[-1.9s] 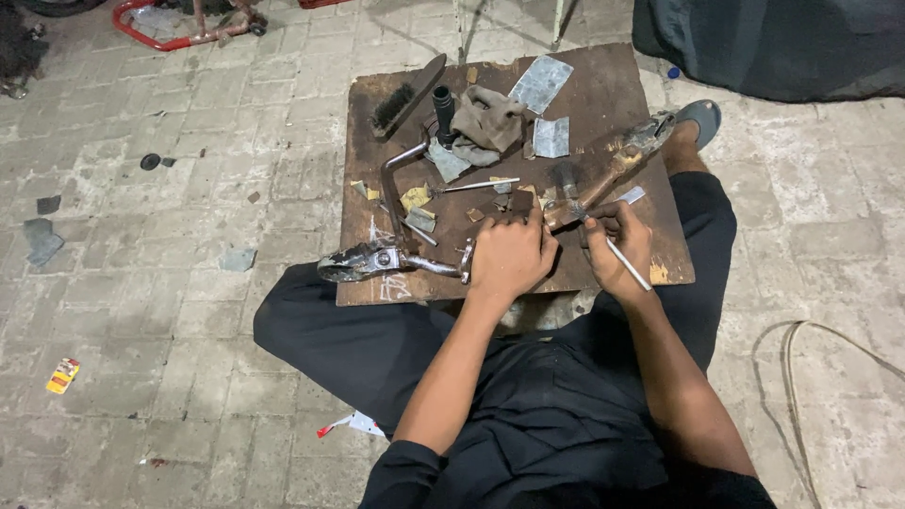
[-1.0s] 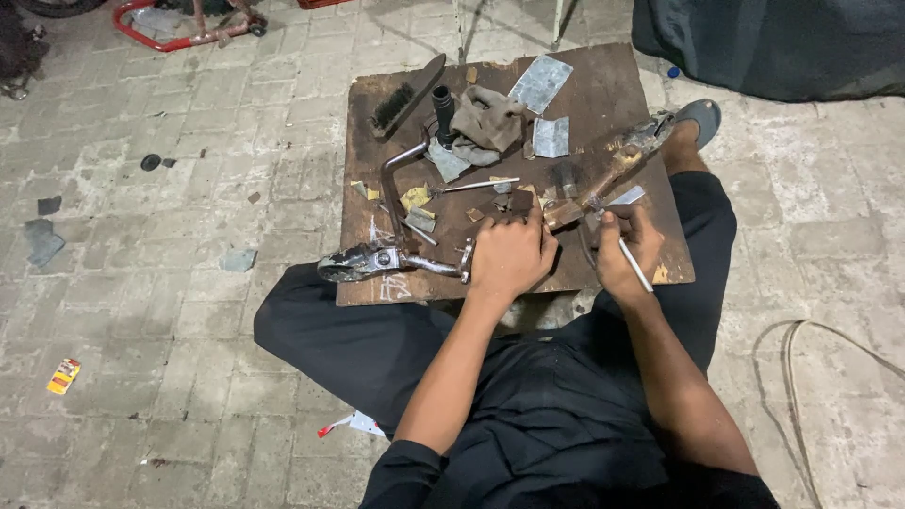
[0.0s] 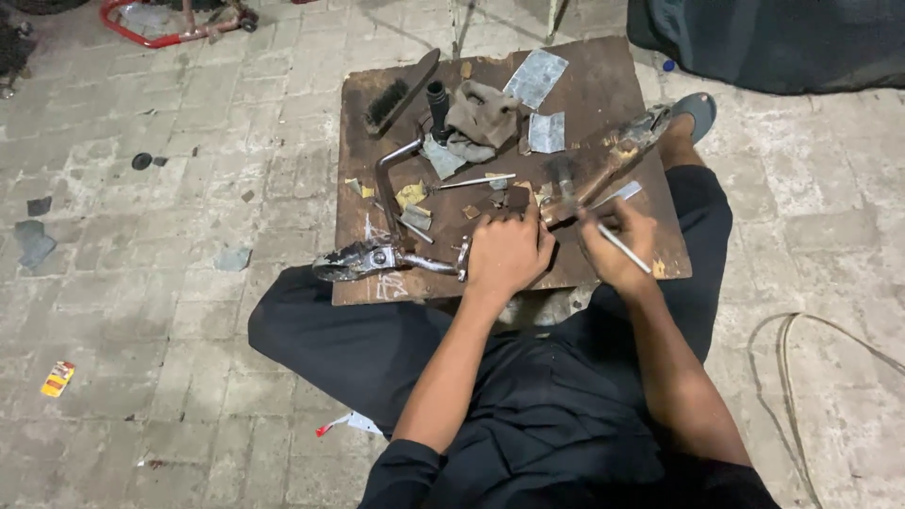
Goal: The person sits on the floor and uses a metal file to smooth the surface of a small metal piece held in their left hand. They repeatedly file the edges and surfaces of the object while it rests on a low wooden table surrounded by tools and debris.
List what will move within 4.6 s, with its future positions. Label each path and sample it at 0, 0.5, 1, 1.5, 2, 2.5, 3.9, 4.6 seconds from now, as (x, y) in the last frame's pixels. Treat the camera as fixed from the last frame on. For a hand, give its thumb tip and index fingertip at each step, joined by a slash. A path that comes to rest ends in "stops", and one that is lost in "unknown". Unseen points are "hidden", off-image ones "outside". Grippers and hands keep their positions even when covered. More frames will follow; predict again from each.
thin metal file: (612, 239) (603, 232) (608, 233) (591, 235) (581, 249) (581, 252) (584, 253) (602, 234)
right hand: (588, 210)/(591, 215) (580, 212)/(579, 214) (589, 206)/(590, 210) (563, 215)/(569, 224) (558, 211)/(558, 223) (554, 213)/(561, 225) (562, 221)/(561, 229) (580, 216)/(577, 214)

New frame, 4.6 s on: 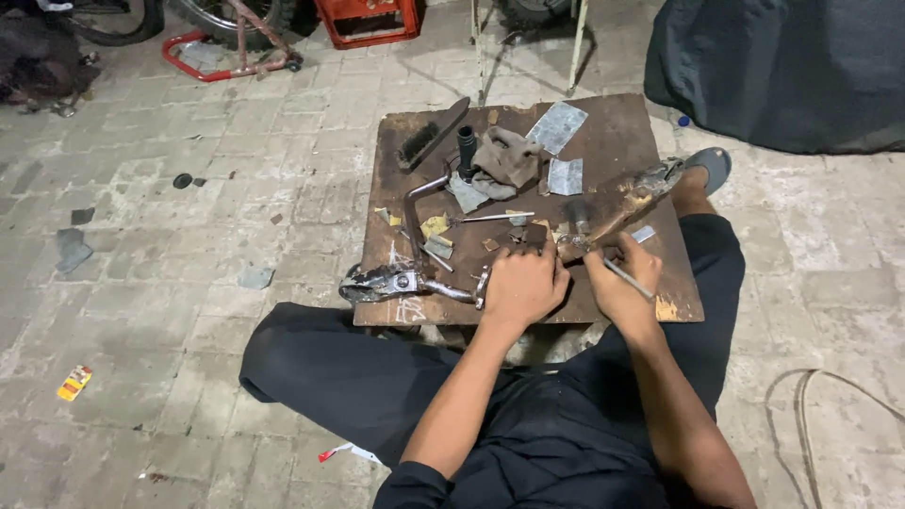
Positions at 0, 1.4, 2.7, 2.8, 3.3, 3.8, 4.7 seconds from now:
right hand: (599, 252)/(595, 251) (612, 242)/(607, 234) (606, 238)/(610, 237) (604, 241)/(611, 238) (607, 239)/(615, 241) (604, 238)/(613, 242) (607, 240)/(611, 248)

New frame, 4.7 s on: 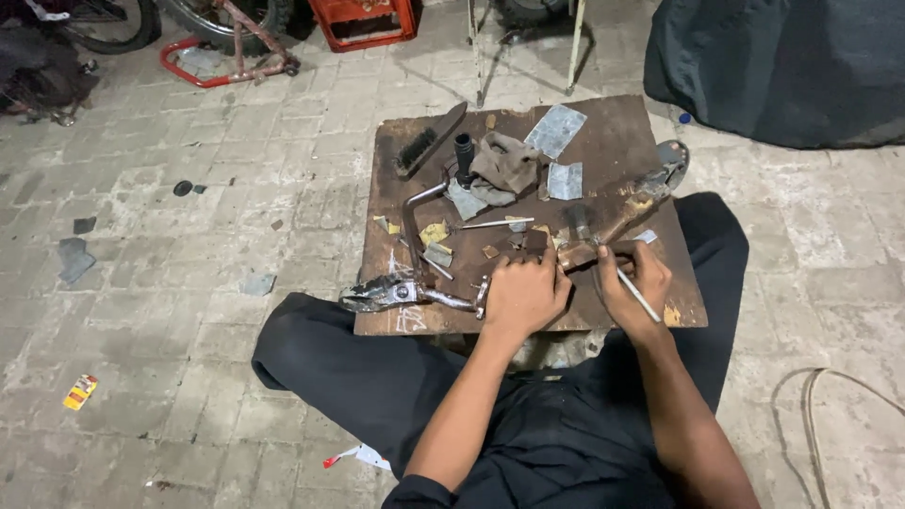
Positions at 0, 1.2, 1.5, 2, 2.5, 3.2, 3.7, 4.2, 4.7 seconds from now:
right hand: (606, 248)/(610, 256) (613, 251)/(599, 279) (621, 248)/(606, 275) (611, 249)/(603, 273) (597, 254)/(599, 273) (593, 259)/(601, 274) (596, 258)/(601, 273) (595, 258)/(604, 278) (595, 259)/(599, 263)

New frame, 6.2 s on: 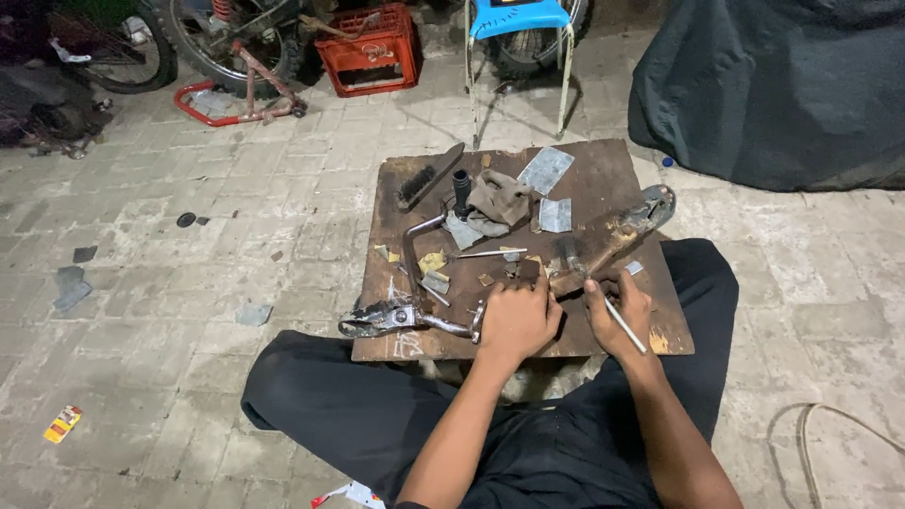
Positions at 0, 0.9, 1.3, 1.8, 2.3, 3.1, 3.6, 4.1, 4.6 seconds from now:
thin metal file: (618, 317) (618, 316) (618, 317) (616, 318) (615, 315) (613, 319) (607, 318) (601, 317) (596, 322)
right hand: (590, 280)/(595, 282) (597, 283)/(597, 282) (596, 282)/(598, 281) (596, 280)/(600, 276) (594, 282)/(596, 282) (594, 283)/(596, 278) (589, 283)/(590, 276) (579, 282)/(579, 282) (575, 288)/(572, 283)

